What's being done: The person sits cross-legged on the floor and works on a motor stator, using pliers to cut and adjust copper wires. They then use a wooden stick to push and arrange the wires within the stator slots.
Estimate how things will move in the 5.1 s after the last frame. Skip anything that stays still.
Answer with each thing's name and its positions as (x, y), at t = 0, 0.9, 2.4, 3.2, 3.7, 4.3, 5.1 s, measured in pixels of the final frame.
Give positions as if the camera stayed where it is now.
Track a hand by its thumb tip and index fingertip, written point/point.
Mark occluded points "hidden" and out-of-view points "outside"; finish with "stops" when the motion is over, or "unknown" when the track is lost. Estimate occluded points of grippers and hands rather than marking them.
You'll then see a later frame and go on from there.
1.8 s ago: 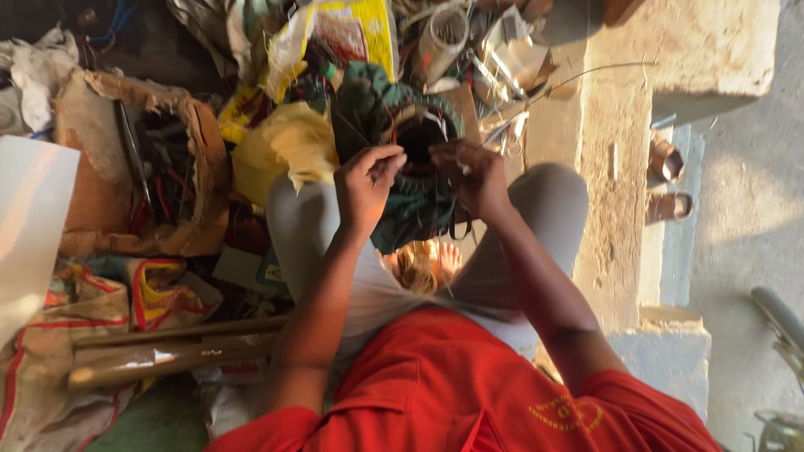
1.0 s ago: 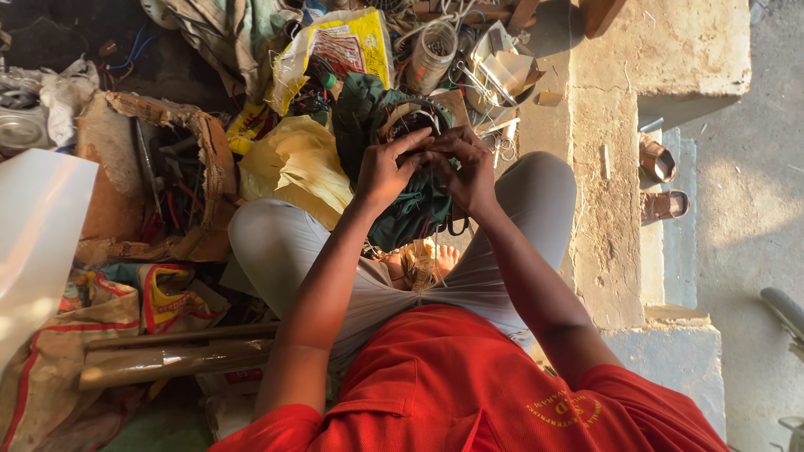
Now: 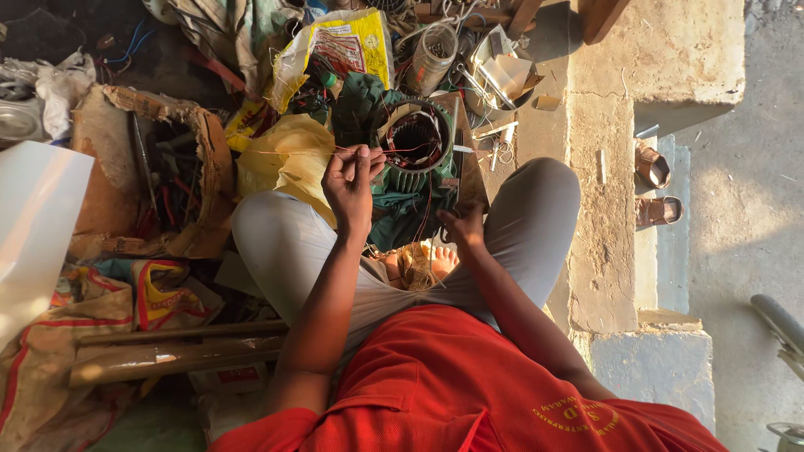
large metal scissors: hidden (549, 234) (415, 262) (380, 199) (388, 215) (536, 222) hidden
thin copper lead wire: (392, 152) (385, 161) (383, 160) (381, 172) (383, 164) (410, 154) (415, 165)
left hand: (364, 152)/(368, 150) (352, 164)/(354, 162) (354, 163)/(358, 161) (355, 178)/(364, 182) (339, 180)/(345, 180) (468, 259)/(471, 250) (425, 167)/(414, 145)
right hand: (442, 210)/(460, 198) (494, 281)/(516, 257) (456, 316)/(409, 282) (408, 246)/(371, 221) (405, 263)/(381, 222) (482, 242)/(503, 221) (511, 224)/(519, 212)

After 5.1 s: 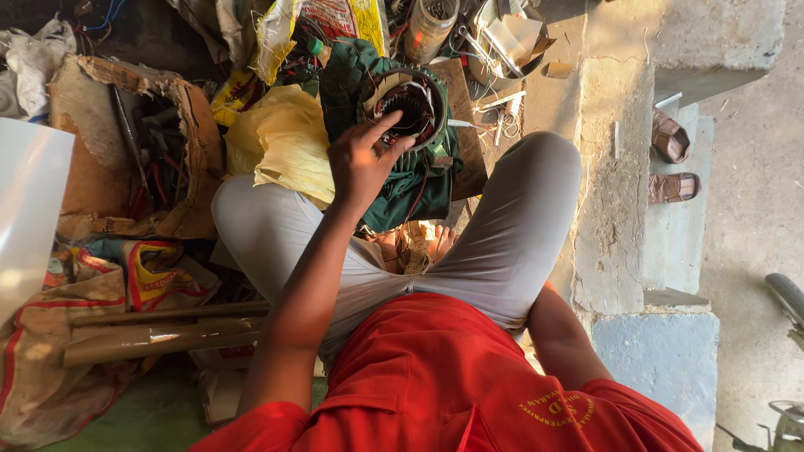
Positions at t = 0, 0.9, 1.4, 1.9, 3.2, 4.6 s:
thin copper lead wire: (400, 138) (388, 97) (388, 97) (388, 97) (388, 97) (396, 101)
left hand: (407, 139)/(395, 116) (349, 112)/(326, 72) (357, 100)/(356, 94) (187, 134)/(191, 123) (382, 104)/(376, 95) (387, 103)/(387, 86)
right hand: (507, 202)/(516, 188) (480, 223)/(481, 219) (493, 274)/(494, 275) (532, 219)/(529, 220) (482, 171)/(490, 167) (485, 198)/(489, 178)

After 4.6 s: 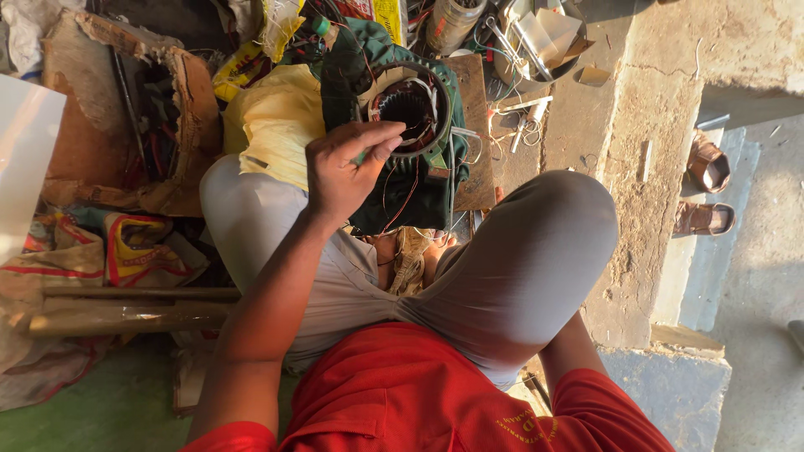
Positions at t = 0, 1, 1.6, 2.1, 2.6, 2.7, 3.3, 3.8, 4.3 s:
thin yellow-orange blade: hidden (508, 201) (499, 181) (515, 165) (623, 185) (662, 203) (520, 202) (486, 154) (483, 167)
thin copper lead wire: (404, 131) (397, 139) (397, 139) (397, 139) (397, 139) (397, 139) (397, 139) (470, 153) (469, 161)
left hand: (392, 135)/(394, 118) (485, 249)/(478, 256) (510, 205)/(495, 194) (515, 184)/(500, 191) (499, 249)/(505, 245) (476, 254)/(483, 250) (368, 203)/(368, 184) (457, 168)/(462, 156) (454, 171)/(458, 161)
right hand: (501, 221)/(507, 200) (503, 205)/(512, 189) (506, 190)/(515, 181) (543, 165)/(546, 163) (692, 136)/(684, 135) (742, 120)/(730, 119) (522, 209)/(533, 203) (484, 172)/(479, 141) (467, 173)/(480, 156)

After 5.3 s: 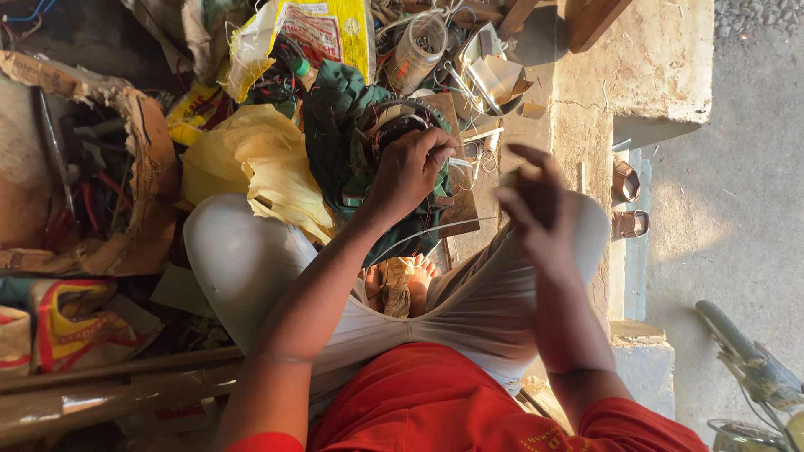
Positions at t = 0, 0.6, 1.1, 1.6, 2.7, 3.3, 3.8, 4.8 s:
thin yellow-orange blade: (518, 180) (505, 166) (496, 157) (509, 177) hidden (505, 147) (547, 140) (643, 124)
left hand: (449, 150)/(450, 144) (453, 152)/(450, 146) (447, 156)/(452, 148) (451, 149)/(454, 146) (454, 154)/(458, 151) (446, 159)/(456, 150) (449, 151)/(452, 148) (446, 149)/(428, 131)
right hand: (499, 187)/(519, 157) (521, 172)/(527, 156) (450, 165)/(459, 145) (502, 188)/(515, 170) (567, 140)/(585, 127) (450, 167)/(461, 158) (564, 151)/(589, 129) (599, 135)/(597, 130)

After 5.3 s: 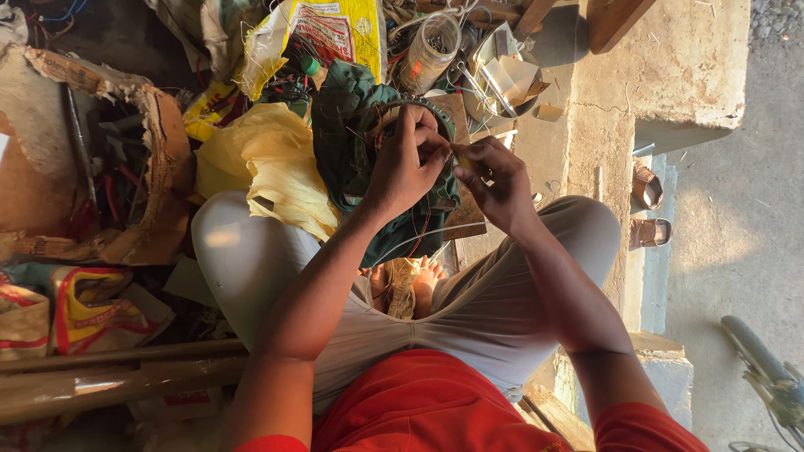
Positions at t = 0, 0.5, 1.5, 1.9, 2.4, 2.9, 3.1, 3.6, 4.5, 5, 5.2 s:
thin yellow-orange blade: (470, 163) (473, 155) (518, 158) (525, 160) (486, 167) (511, 140) (590, 164) (514, 152) (530, 172) (521, 156) (525, 147)
thin copper lead wire: (450, 149) (451, 150) (446, 156) (453, 164) (459, 152) (461, 144) (458, 150) (454, 154) (465, 157) (454, 152) (459, 152)
left hand: (448, 149)/(431, 126) (448, 150)/(432, 128) (446, 163)/(442, 140) (447, 163)/(442, 143) (448, 152)/(433, 126) (450, 150)/(428, 126) (451, 153)/(433, 131) (446, 159)/(442, 137) (447, 152)/(441, 133) (446, 157)/(441, 137) (444, 151)/(435, 132)
right hand: (452, 172)/(454, 150) (454, 163)/(452, 149) (451, 170)/(457, 152) (457, 175)/(466, 175) (469, 182)/(471, 158) (511, 147)/(508, 141) (608, 110)/(595, 116) (456, 167)/(465, 151) (478, 181)/(488, 166) (456, 159)/(468, 164) (502, 154)/(515, 144)

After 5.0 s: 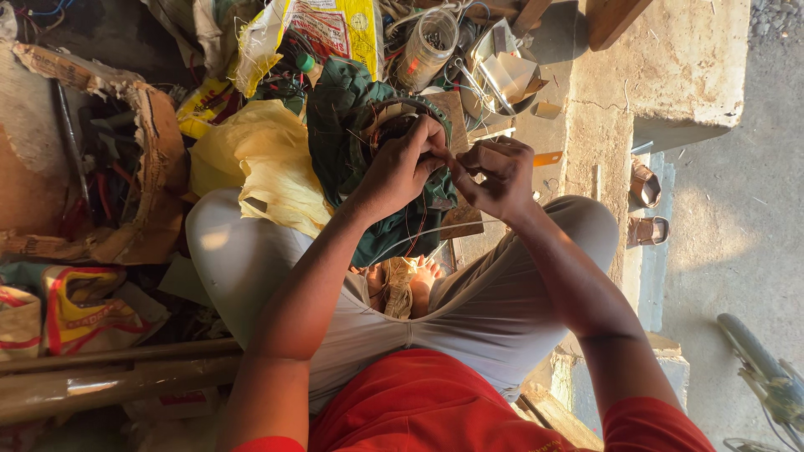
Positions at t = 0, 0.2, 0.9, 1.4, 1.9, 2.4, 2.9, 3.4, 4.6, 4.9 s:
thin yellow-orange blade: (518, 162) (521, 153) (550, 146) (463, 167) (451, 166) (533, 144) (485, 160) (543, 174) (464, 180) (466, 166)
left hand: (442, 161)/(437, 141) (440, 155)/(431, 136) (441, 148)/(430, 119) (440, 148)/(426, 114) (439, 151)/(426, 114) (443, 150)/(425, 128) (439, 160)/(436, 127) (440, 161)/(433, 137) (438, 159)/(425, 131) (436, 158)/(425, 125)
right hand: (452, 164)/(464, 169) (498, 160)/(511, 149) (535, 157)/(533, 159) (452, 174)/(444, 165) (450, 174)/(456, 138) (542, 152)/(538, 135) (444, 172)/(443, 141) (527, 180)/(539, 156) (453, 201)/(455, 171) (444, 181)/(450, 153)

